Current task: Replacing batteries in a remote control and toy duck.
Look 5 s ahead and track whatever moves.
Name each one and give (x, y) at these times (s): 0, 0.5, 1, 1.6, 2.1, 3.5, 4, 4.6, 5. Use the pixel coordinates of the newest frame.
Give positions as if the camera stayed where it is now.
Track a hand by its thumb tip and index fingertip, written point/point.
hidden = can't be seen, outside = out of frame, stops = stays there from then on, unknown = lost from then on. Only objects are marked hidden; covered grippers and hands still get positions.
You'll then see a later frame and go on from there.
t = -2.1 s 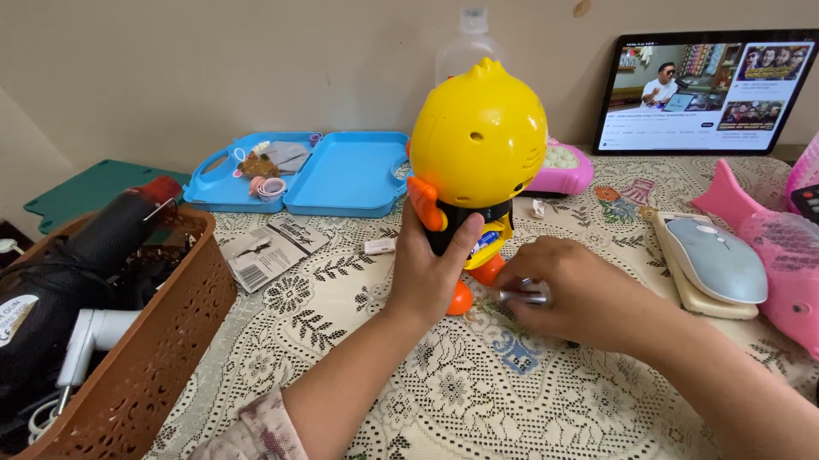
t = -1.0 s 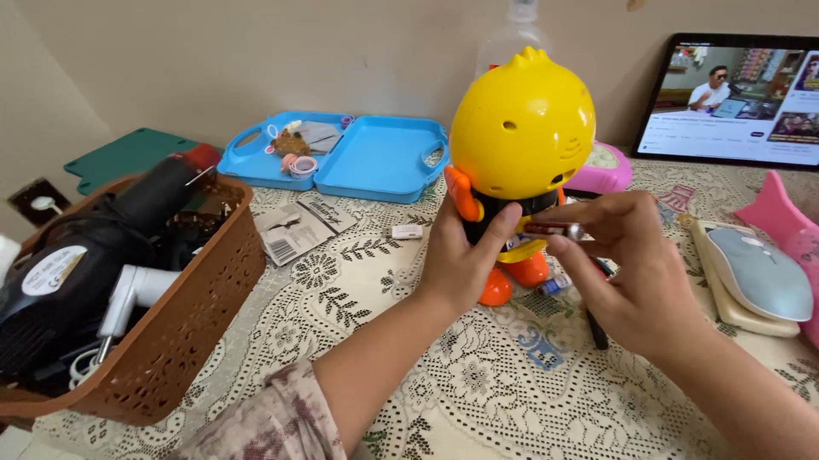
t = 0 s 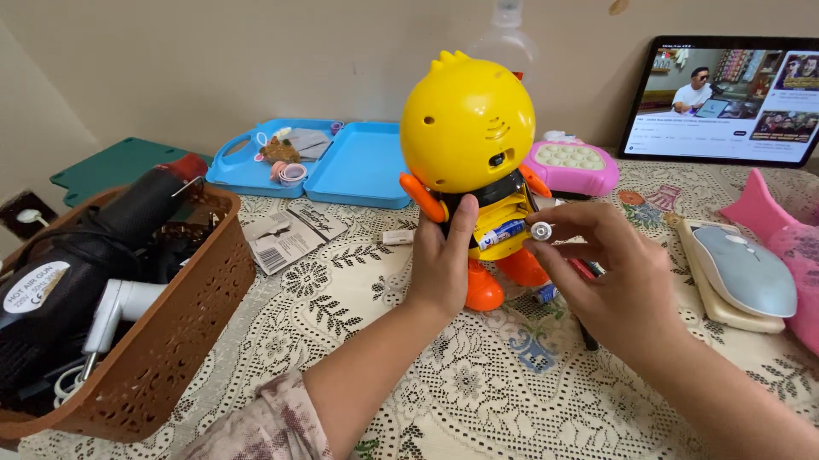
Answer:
yellow toy duck: (473, 179) (474, 178) (484, 177) (476, 180) (464, 180) (489, 180) (495, 182) (501, 183) (503, 188)
dark red and silver battery: (540, 231) (537, 231) (527, 233) (510, 225) (496, 212) (510, 229) (514, 235) stops
left hand: (468, 200)/(468, 179) (469, 199)/(469, 180) (476, 206)/(477, 182) (462, 202)/(466, 178) (503, 212)/(483, 177) (519, 231)/(508, 192) (525, 237)/(514, 195) (526, 238)/(511, 194) (529, 240)/(518, 198)
right hand: (539, 251)/(549, 214) (537, 251)/(549, 218) (535, 247)/(533, 208) (533, 243)/(537, 202) (539, 238)/(532, 174) (550, 228)/(564, 158) (551, 228)/(564, 169) (546, 233)/(559, 173) (545, 235)/(557, 183)

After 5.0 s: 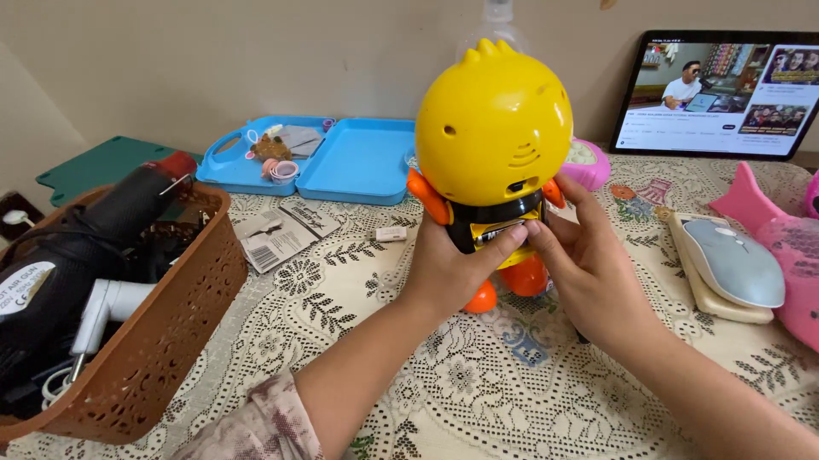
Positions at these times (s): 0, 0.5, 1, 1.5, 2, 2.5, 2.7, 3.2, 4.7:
yellow toy duck: (494, 181) (496, 181) (497, 182) (498, 185) (492, 182) (495, 182) (491, 183) (493, 180) (457, 179)
dark red and silver battery: (502, 233) (502, 233) (510, 229) hidden hidden hidden hidden hidden (495, 206)
blue and white battery: (540, 285) (540, 285) (540, 285) (540, 285) (544, 280) (540, 266) (539, 265) (537, 268) (520, 225)
left hand: (520, 233)/(509, 192) (516, 229)/(505, 189) (508, 229)/(489, 187) (507, 227)/(474, 183) (503, 225)/(473, 189) (505, 225)/(476, 190) (503, 225)/(473, 189) (507, 226)/(473, 189) (483, 203)/(461, 174)
right hand: (536, 229)/(548, 177) (528, 235)/(550, 179) (537, 225)/(550, 184) (546, 265)/(539, 254) (547, 297)/(514, 276) (531, 283)/(514, 256) (532, 280)/(515, 254) (532, 284)/(516, 256) (525, 248)/(543, 197)

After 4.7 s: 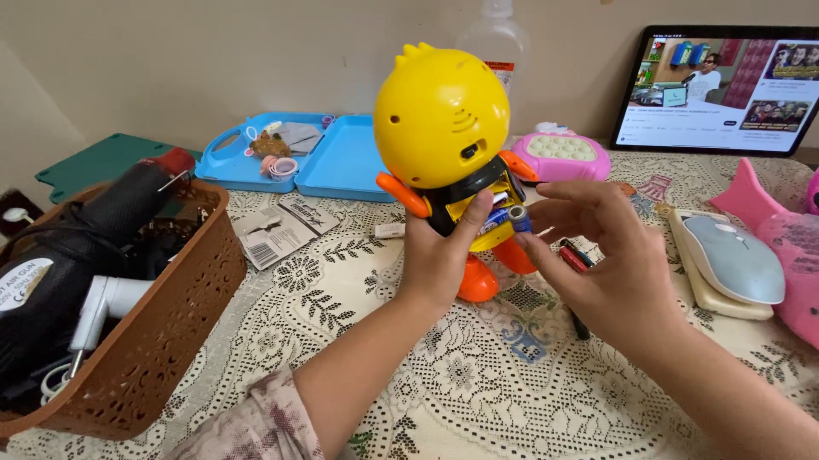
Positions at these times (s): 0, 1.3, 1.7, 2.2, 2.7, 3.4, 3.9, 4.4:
yellow toy duck: (457, 174) (489, 176) (501, 177) (529, 185) (527, 186) (522, 185) (526, 189) (516, 183)
blue and white battery: (518, 218) (501, 229) (516, 224) (528, 231) (533, 232) (523, 233) (518, 239) hidden
left hand: (483, 198)/(460, 169) (478, 200)/(473, 169) (483, 202)/(477, 170) (491, 205)/(489, 170) (492, 209)/(491, 170) (481, 205)/(487, 174) (480, 204)/(488, 175) (493, 206)/(485, 183)
right hand: (525, 243)/(543, 192) (510, 252)/(514, 218) (510, 243)/(538, 220) (512, 245)/(543, 185) (518, 238)/(536, 194) (518, 244)/(537, 188) (521, 249)/(551, 182) (518, 236)/(564, 198)

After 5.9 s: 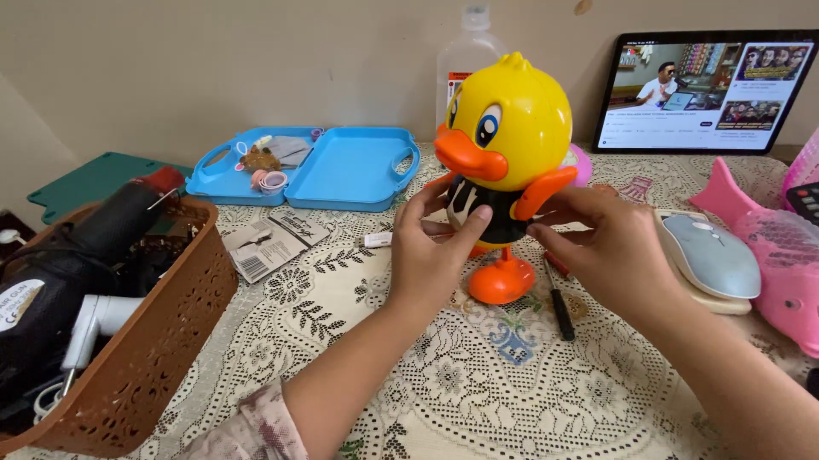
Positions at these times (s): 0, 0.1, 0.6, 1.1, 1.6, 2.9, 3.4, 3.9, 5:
yellow toy duck: (504, 176) (504, 178) (509, 172) (512, 172) (511, 171) (507, 171) (500, 137) (490, 122) (485, 111)
left hand: (485, 212)/(451, 177) (490, 217)/(450, 179) (473, 217)/(456, 200) (475, 218)/(443, 181) (475, 218)/(441, 182) (498, 222)/(459, 164) (486, 185)/(452, 131) (481, 167)/(450, 118) (471, 149)/(446, 108)
right hand: (538, 230)/(536, 199) (536, 229)/(534, 199) (507, 253)/(557, 169) (518, 241)/(579, 158) (519, 240)/(577, 153) (520, 231)/(539, 181) (511, 196)/(526, 151) (504, 176)/(520, 137) (493, 158)/(511, 125)

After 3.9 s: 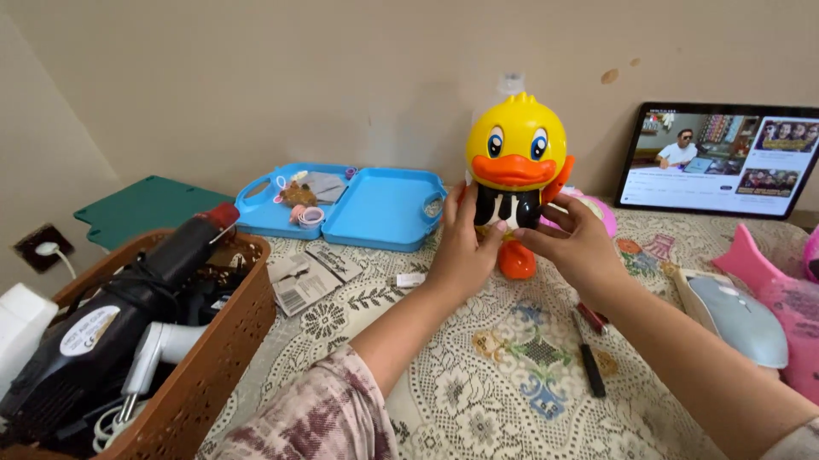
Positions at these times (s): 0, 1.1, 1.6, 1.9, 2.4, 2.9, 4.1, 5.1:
yellow toy duck: (513, 184) (503, 169) (498, 171) (500, 172) (503, 169) (495, 170) stops
pink pop-it game toy with white unicorn: (585, 212) (585, 212) (585, 212) (585, 212) (585, 212) (585, 212) (576, 224) (596, 225)
left hand: (503, 224)/(476, 177) (492, 204)/(471, 165) (495, 208)/(466, 163) (496, 210)/(469, 166) (502, 213)/(468, 171) (558, 220)/(542, 202) (587, 247)/(564, 224) (574, 235)/(556, 214)
right hand: (524, 234)/(540, 197) (513, 213)/(531, 183) (505, 213)/(522, 178) (507, 216)/(525, 177) (516, 220)/(548, 173) (543, 234)/(572, 191) (602, 216)/(615, 206) (615, 223)/(642, 207)

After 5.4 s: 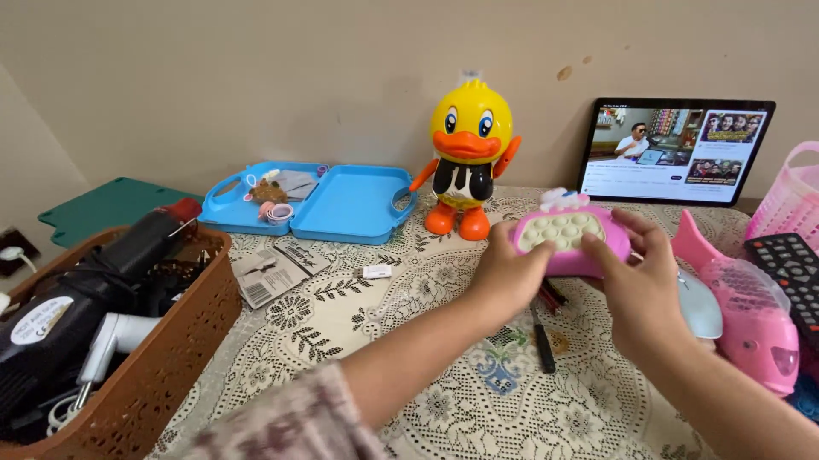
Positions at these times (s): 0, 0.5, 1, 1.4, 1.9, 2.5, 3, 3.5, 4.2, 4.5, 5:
pink pop-it game toy with white unicorn: (567, 240) (506, 269) (480, 302) (454, 301) (463, 302) (462, 305) (470, 318) (473, 323) (477, 317) (503, 293) (472, 292)
left hand: (549, 244)/(519, 227) (442, 228)/(494, 250) (431, 252)/(468, 245) (429, 239)/(456, 242) (432, 238)/(454, 246) (418, 230)/(462, 243) (430, 238)/(465, 254) (431, 241)/(460, 274) (430, 242)/(457, 263) (494, 287)/(464, 240) (478, 275)/(465, 231)
right hand: (591, 237)/(616, 216) (509, 297)/(543, 240) (485, 352)/(483, 281) (464, 392)/(441, 342) (503, 338)/(490, 313) (502, 333)/(498, 281) (491, 358)/(501, 261) (485, 378)/(514, 266) (487, 370)/(514, 265) (513, 328)/(539, 252) (495, 365)/(501, 287)

